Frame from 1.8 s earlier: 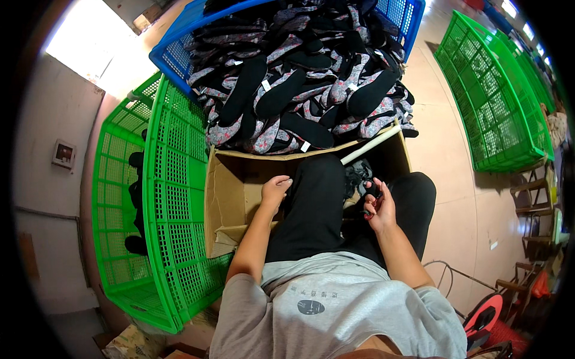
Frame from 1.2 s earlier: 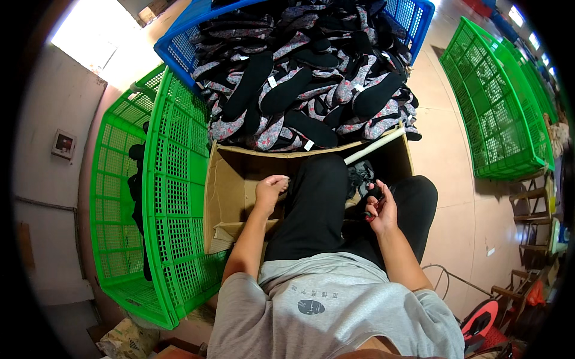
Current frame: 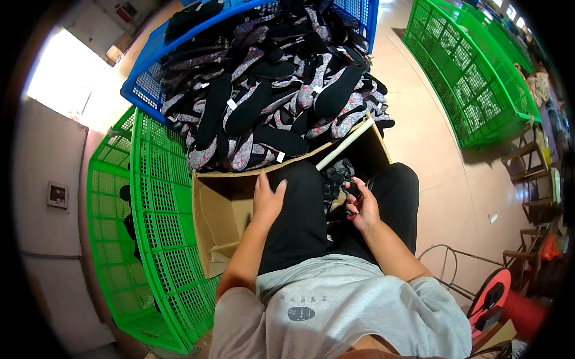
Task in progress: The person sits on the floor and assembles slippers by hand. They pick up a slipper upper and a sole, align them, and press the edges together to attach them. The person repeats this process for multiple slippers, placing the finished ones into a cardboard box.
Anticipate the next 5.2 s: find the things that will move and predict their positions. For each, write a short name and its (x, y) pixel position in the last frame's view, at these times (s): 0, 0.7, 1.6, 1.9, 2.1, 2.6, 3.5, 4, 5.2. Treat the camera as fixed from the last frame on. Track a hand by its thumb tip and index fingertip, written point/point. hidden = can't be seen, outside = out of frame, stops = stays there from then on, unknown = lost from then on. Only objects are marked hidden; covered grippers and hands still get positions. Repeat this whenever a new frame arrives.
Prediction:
floral slipper with black sole: (213, 110) (213, 110) (213, 110) (213, 110) (213, 110) (218, 99) (273, 118) (279, 113) (303, 231)
left hand: (283, 183)/(266, 170) (333, 204)/(331, 202) (325, 198)/(319, 195) (334, 178)/(335, 164) (272, 130)/(262, 107) (220, 110)/(197, 106) (259, 130)/(259, 118) (271, 130)/(276, 123) outside/(321, 358)
right hand: (361, 183)/(354, 179) (362, 183)/(356, 178) (363, 183)/(358, 177) (362, 182)/(357, 177) (363, 183)/(357, 178) (360, 186)/(356, 181) (355, 187)/(352, 180) (356, 186)/(353, 180) (337, 196)/(334, 187)

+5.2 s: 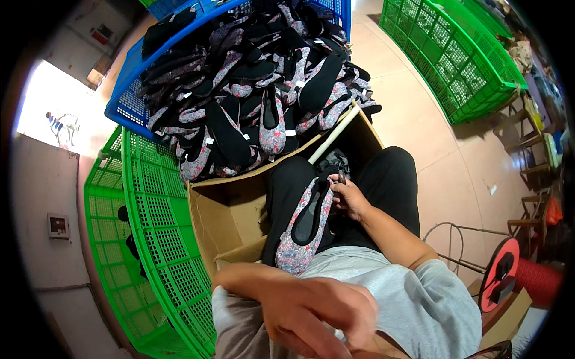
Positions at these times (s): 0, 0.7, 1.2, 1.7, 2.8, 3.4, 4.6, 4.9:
small thread snips with red and black handles: (341, 184) (341, 184) (341, 184) (341, 185) (338, 200) (333, 197) stops
floral slipper with black sole: (304, 226) (304, 225) (305, 228) (305, 230) (299, 234) stops
left hand: outside/(336, 352) outside/(384, 348) (319, 187)/(317, 185) (326, 186)/(327, 185) (324, 180)/(325, 184) (330, 182)/(330, 186) stops
right hand: (333, 187)/(329, 178) (333, 187)/(331, 178) (334, 188)/(330, 179) (334, 190)/(329, 180) (343, 195)/(337, 200) (335, 195)/(331, 200) (332, 192)/(336, 199) (331, 191)/(336, 200)

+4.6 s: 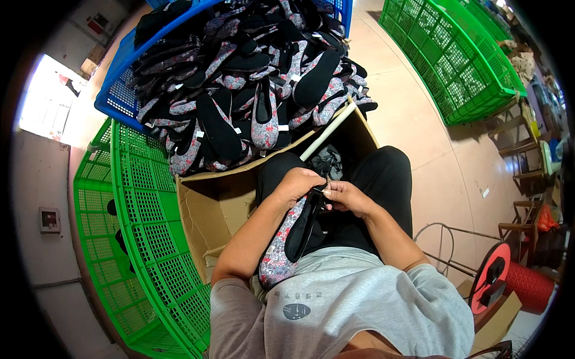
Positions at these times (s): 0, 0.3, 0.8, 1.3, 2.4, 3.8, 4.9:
left hand: (323, 180)/(323, 186) (324, 180)/(324, 186) (319, 172)/(321, 179) (312, 198)/(320, 184) (306, 199)/(304, 194) (303, 200)/(298, 194) (313, 207)/(310, 198)
right hand: (325, 191)/(328, 198) (324, 190)/(328, 199) (328, 186)/(327, 194) (330, 189)/(324, 194) (321, 206)/(318, 201) (335, 183)/(326, 184) (336, 199)/(333, 199)

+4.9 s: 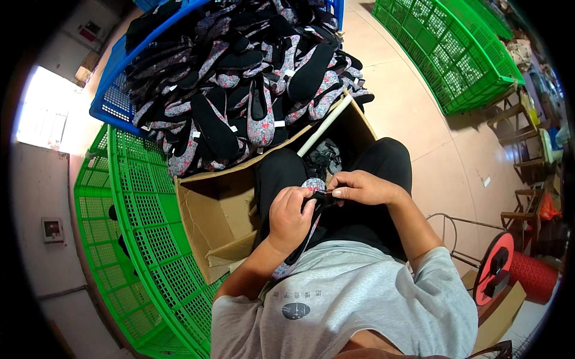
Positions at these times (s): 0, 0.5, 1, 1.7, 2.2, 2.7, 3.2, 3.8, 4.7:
small thread snips with red and black handles: (331, 192) (329, 193) (329, 192) (334, 185) (332, 192) (331, 193) (330, 191) (322, 190) (317, 188)
left hand: (312, 203)/(309, 194) (314, 202)/(310, 194) (317, 204)/(313, 195) (319, 202)/(315, 194) (319, 202)/(315, 194) (320, 203)/(316, 194) (320, 203)/(317, 194) (298, 192)/(298, 186) (301, 192)/(300, 186)
right hand: (335, 194)/(332, 194) (335, 197)/(336, 193) (334, 195)/(338, 193) (337, 189)/(340, 188) (337, 196)/(342, 192) (337, 196)/(341, 191) (336, 194)/(340, 188) (324, 193)/(322, 192) (320, 192)/(323, 184)

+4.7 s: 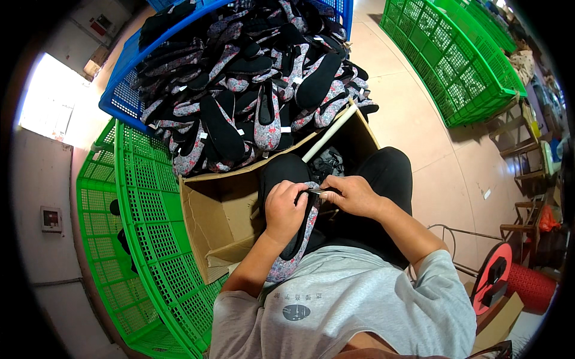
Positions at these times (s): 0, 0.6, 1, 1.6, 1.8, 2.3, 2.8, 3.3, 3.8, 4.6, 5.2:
left hand: (305, 195)/(304, 189) (298, 193)/(296, 187) (301, 193)/(297, 188) (303, 194)/(297, 187) (300, 200)/(297, 185) (296, 195)/(298, 177) (298, 207)/(304, 191) (311, 220)/(316, 219) (306, 213)/(315, 202) (302, 187)/(297, 195) (307, 189)/(304, 185)
right hand: (323, 196)/(326, 189) (319, 206)/(319, 198) (314, 203)/(317, 194) (317, 194)/(316, 192) (308, 199)/(319, 183) (317, 197)/(319, 177) (330, 204)/(319, 191) (327, 218)/(316, 211) (305, 212)/(302, 207) (315, 203)/(316, 206) (315, 207)/(314, 200)

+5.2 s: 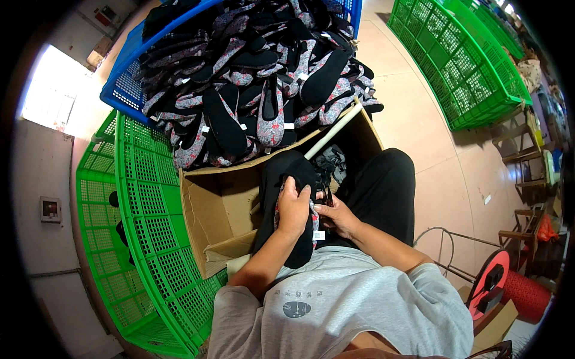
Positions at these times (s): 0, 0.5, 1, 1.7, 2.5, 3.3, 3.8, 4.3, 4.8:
small thread snips with red and black handles: (327, 197) (323, 185) (323, 167) (328, 168) (317, 180) (323, 183) (323, 184) (324, 185) (324, 190)
left hand: (309, 188)/(305, 184) (308, 190)/(302, 181) (310, 190)/(299, 180) (309, 177)/(307, 173) (306, 166)/(303, 163) (312, 147)/(313, 141) (296, 141)/(295, 137) (289, 178)/(289, 173) (291, 183)/(286, 178)
right hand: (316, 206)/(316, 199) (316, 189)/(315, 177) (314, 176)/(315, 175) (320, 170)/(319, 170) (319, 187)/(319, 182) (320, 185)/(318, 181) (322, 184)/(319, 181) (322, 187)/(320, 181) (314, 198)/(320, 183)

